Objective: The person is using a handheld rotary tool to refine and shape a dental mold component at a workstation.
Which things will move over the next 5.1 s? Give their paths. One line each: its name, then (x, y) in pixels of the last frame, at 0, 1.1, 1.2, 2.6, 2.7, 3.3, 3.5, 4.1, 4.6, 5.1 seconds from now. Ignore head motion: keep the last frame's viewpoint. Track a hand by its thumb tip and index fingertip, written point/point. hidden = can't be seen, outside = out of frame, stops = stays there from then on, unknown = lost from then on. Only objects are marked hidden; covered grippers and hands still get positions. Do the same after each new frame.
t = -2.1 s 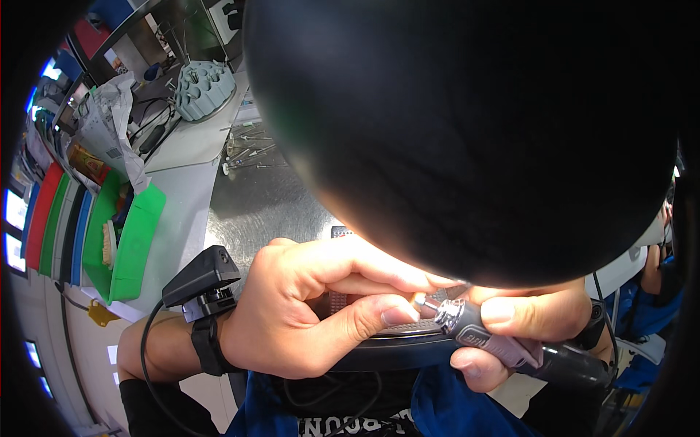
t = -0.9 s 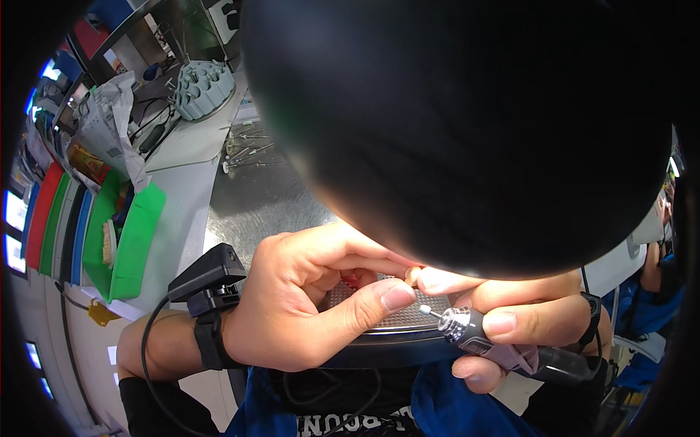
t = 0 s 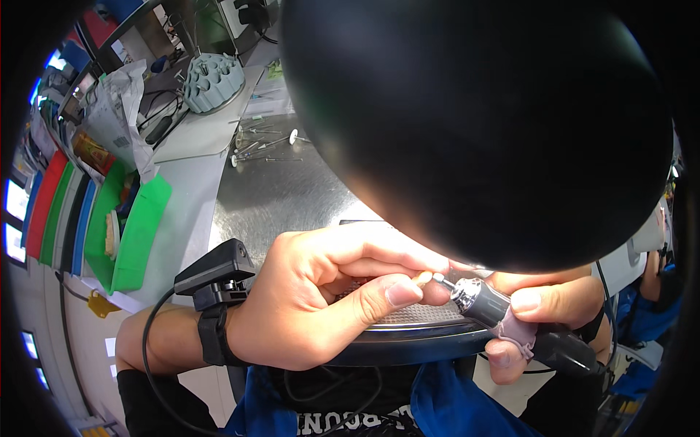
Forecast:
black rotary handpiece: (518, 327) (508, 332) (510, 332) (509, 334) (511, 330) (511, 351) (506, 347) (508, 335) (521, 332) (519, 336)
left hand: (407, 296)/(433, 268) (407, 289)/(426, 263) (407, 286)/(427, 261) (409, 291)/(429, 268) (408, 291)/(429, 267) (410, 287)/(441, 260) (409, 286)/(441, 254) (405, 288)/(430, 258) (409, 291)/(438, 263) (411, 287)/(420, 280)
right hand: (473, 351)/(499, 319) (470, 342)/(494, 305) (471, 345)/(489, 306) (486, 350)/(490, 304) (486, 348)/(493, 300) (465, 383)/(505, 331) (461, 376)/(503, 325) (477, 377)/(504, 307) (485, 356)/(497, 313) (480, 368)/(512, 307)

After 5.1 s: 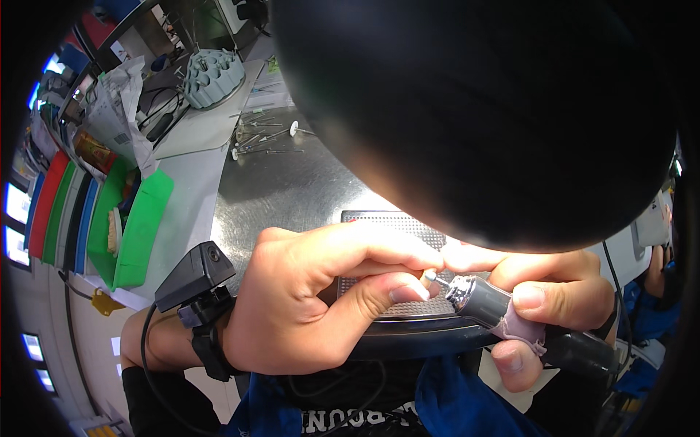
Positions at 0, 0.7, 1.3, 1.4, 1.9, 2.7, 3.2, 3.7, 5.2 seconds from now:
black rotary handpiece: (523, 327) (514, 333) (512, 328) (510, 325) (516, 321) (513, 323) (512, 343) (509, 341) (512, 332)
small ivory dental crown: (428, 277) (423, 274) (422, 271) (420, 270) (419, 272) (418, 271) (418, 257) (419, 265) (421, 271)
left hand: (410, 280)/(419, 273) (408, 284)/(417, 263) (412, 282)/(424, 262) (411, 282)/(419, 264) (405, 278)/(417, 260) (402, 284)/(415, 265) (408, 274)/(428, 248) (403, 281)/(424, 252) (407, 283)/(424, 259)
right hand: (485, 361)/(514, 297) (471, 355)/(503, 306) (473, 352)/(495, 299) (472, 350)/(494, 296) (475, 341)/(507, 288) (470, 352)/(498, 296) (462, 369)/(506, 321) (462, 360)/(510, 322) (460, 343)/(493, 311)

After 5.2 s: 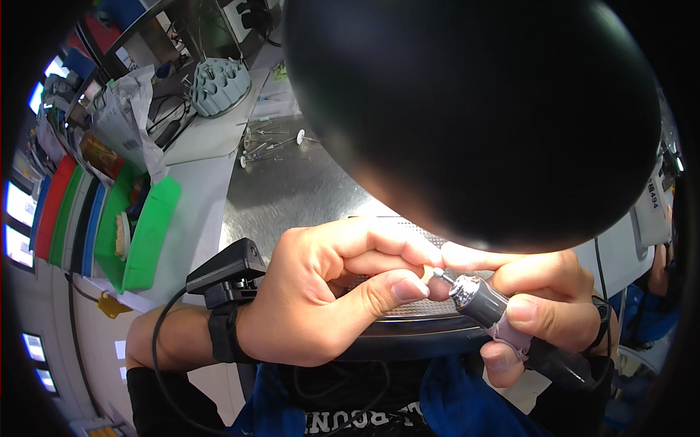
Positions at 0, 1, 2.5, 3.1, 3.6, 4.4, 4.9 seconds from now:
black rotary handpiece: (514, 333) (523, 318) (522, 332) (529, 324) (517, 323) (502, 313) (512, 325)
small ivory dental crown: (427, 274) (446, 263) (432, 274) (439, 273) (403, 265) (392, 255) (385, 249)
left hand: (414, 286)/(430, 263) (432, 278)/(448, 251) (415, 286)/(429, 262) (429, 286)/(436, 275) (395, 271)/(404, 252) (360, 251)/(373, 228) (375, 253)/(387, 236)
right hand: (464, 344)/(496, 312) (499, 323)/(514, 283) (472, 347)/(513, 301) (491, 346)/(526, 295) (470, 329)/(499, 292) (492, 331)/(461, 283) (466, 316)/(486, 297)

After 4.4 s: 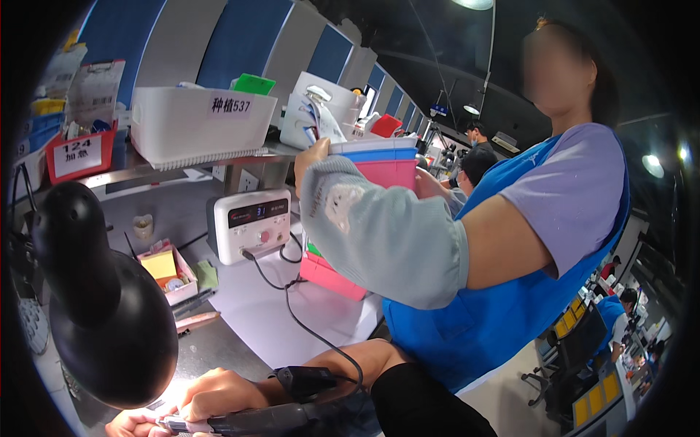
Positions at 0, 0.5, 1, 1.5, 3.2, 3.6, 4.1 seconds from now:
black rotary handpiece: (224, 424) (238, 426) (229, 424) (229, 414) outside stops
small ivory dental crown: (167, 423) (163, 422) (165, 423) (152, 414) hidden hidden hidden
left hand: (155, 428)/(153, 413) (159, 426)/(160, 414) (163, 426)/(157, 420) (147, 420)/(145, 410) (123, 391)/(123, 387) stops
right hand: (216, 435)/(194, 421) (208, 435)/(205, 421) (208, 434)/(204, 420) (208, 427)/(197, 408) outside/(198, 431) outside/(196, 428) outside/(188, 428)

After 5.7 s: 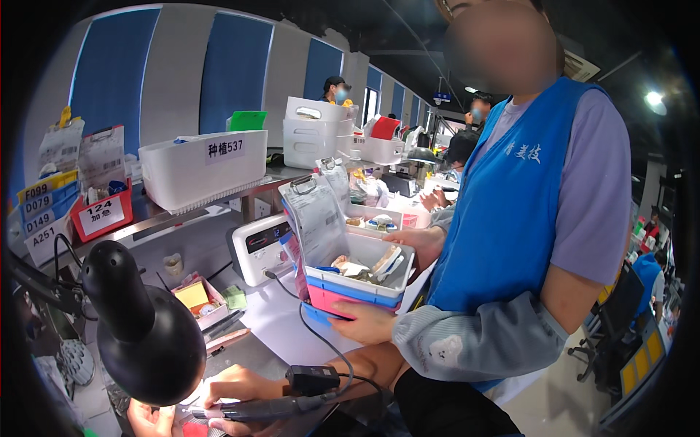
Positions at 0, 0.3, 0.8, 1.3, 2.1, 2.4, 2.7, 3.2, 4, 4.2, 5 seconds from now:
black rotary handpiece: (246, 411) (270, 389) (297, 383) (311, 397) hidden hidden hidden hidden hidden hidden hidden
left hand: (166, 401)/(163, 394) (170, 410)/(156, 389) (183, 401)/(173, 385) (188, 399)/(178, 385) (188, 400)/(177, 385) (183, 397)/(174, 383) stops
right hand: (341, 309)/(331, 308) (334, 307)/(318, 311) (215, 321)/(208, 316) (229, 300)/(225, 294) (211, 398)/(202, 383) (207, 396)/(200, 384) (208, 400)/(201, 385) (203, 397)/(200, 386) (202, 381)/(203, 376) (204, 386)/(205, 380) (202, 386)/(195, 378)

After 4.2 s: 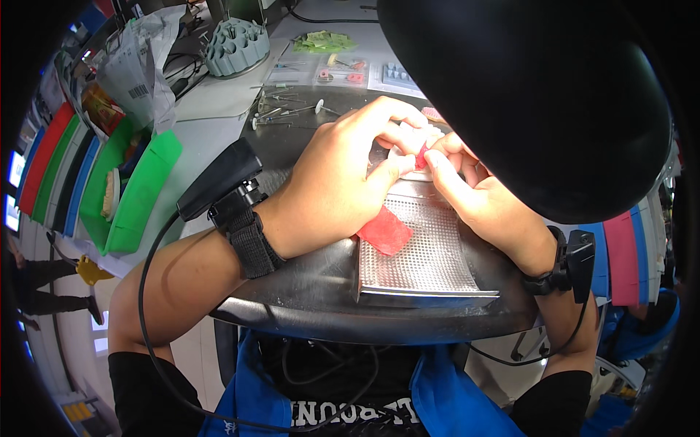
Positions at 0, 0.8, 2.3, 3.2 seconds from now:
left hand: (399, 165)/(414, 132) (401, 169)/(413, 134) (405, 165)/(413, 128) (382, 171)/(394, 166)
right hand: (440, 172)/(448, 167) (435, 169)/(432, 153) (432, 167)/(433, 160) (446, 171)/(444, 160)

